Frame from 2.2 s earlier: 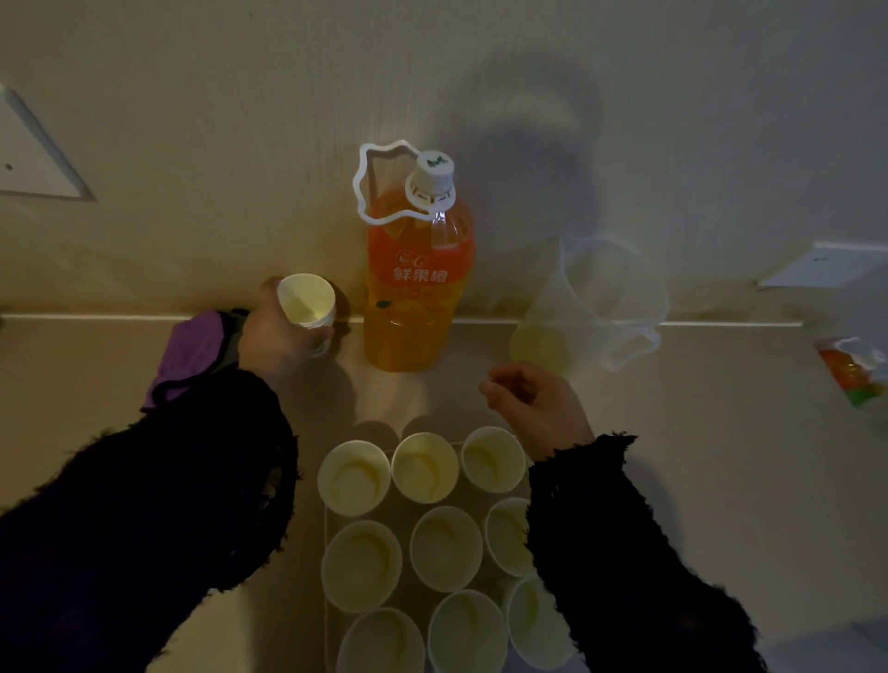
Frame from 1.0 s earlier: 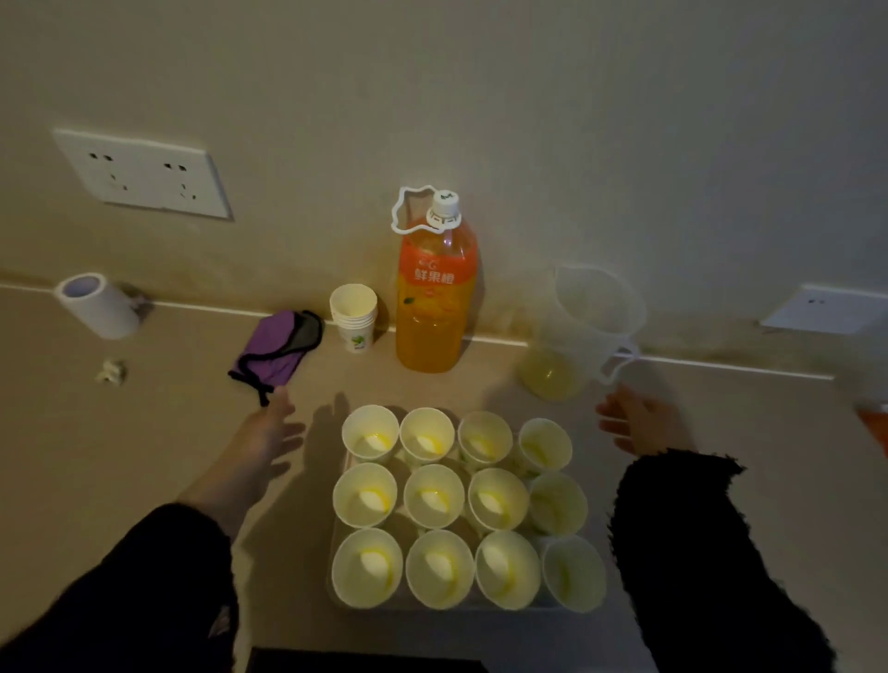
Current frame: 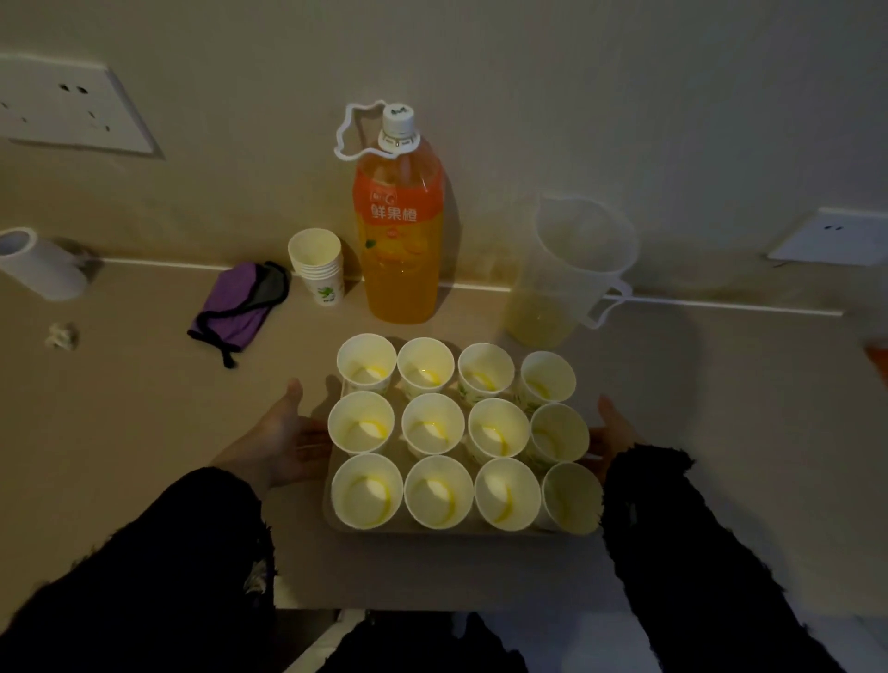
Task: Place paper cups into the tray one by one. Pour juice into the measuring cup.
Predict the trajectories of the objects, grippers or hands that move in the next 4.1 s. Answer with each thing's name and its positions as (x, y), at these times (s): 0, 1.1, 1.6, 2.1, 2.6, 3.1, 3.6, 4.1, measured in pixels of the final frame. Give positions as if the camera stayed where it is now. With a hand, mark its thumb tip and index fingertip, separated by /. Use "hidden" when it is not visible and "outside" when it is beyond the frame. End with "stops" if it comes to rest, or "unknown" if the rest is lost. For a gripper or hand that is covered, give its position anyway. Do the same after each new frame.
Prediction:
clear plastic measuring jug: (568, 272) (568, 272) (565, 271) (542, 273) (494, 307) stops
left hand: (305, 380)/(341, 437) (305, 342)/(323, 385) (288, 243)/(304, 275) (304, 237)/(327, 267) (301, 216)/(338, 242) (289, 183)/(343, 210) (369, 203)/(371, 175) (395, 182)/(383, 172)
right hand: (598, 393)/(561, 443) (623, 356)/(605, 393) (620, 247)/(627, 285) (594, 245)/(588, 300) (539, 134)/(546, 138) (347, 161)/(349, 135) (376, 105)/(407, 125) (379, 127)/(388, 115)

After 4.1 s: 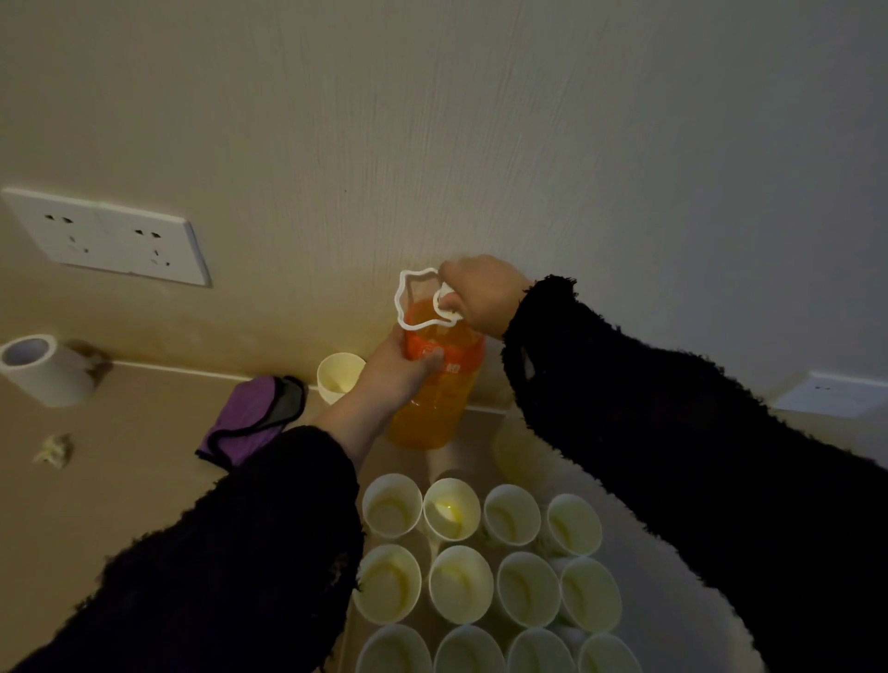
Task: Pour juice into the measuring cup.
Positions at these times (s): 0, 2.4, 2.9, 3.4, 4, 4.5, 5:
white bottle cap: (448, 297) (451, 291) (451, 291) (477, 224) (455, 264) hidden hidden
left hand: (446, 342)/(430, 324) (444, 330)/(428, 300) (441, 334)/(420, 302) (410, 241)/(364, 210) (477, 271)/(427, 189) (374, 436)/(339, 404) (344, 462)/(330, 438)
right hand: (436, 292)/(441, 278) (454, 293)/(441, 268) (446, 288)/(438, 274) (479, 208)/(466, 227) (471, 233)/(454, 264) (527, 258)/(501, 271) (518, 270)/(497, 283)

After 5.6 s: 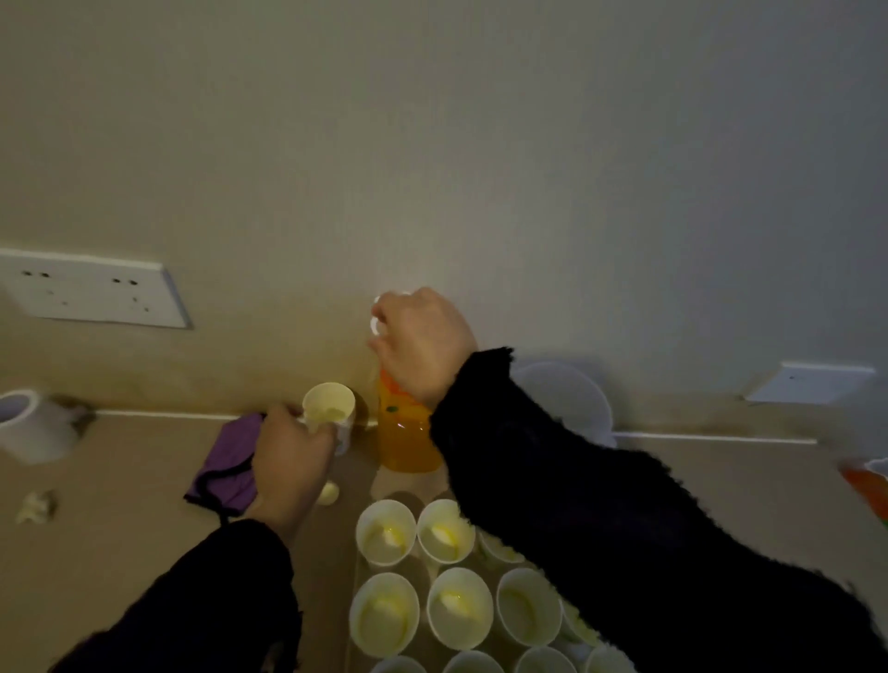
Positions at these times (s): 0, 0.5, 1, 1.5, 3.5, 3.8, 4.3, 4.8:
large orange juice bottle: (407, 407) (409, 395) (423, 397) (454, 342) (417, 426) (423, 432) stops
left hand: (327, 424)/(299, 420) (422, 418)/(382, 388) (423, 417)/(389, 382) (473, 407)/(422, 314) (436, 464)/(426, 369) (435, 470)/(427, 371) (430, 472)/(429, 373) (428, 464)/(428, 368)
right hand: (372, 326)/(377, 318) (382, 309)/(378, 321) (429, 253)/(420, 268) (492, 85)/(489, 100) (468, 388)/(487, 357) (487, 390)/(503, 361) (495, 388)/(531, 350) (496, 385)/(532, 349)

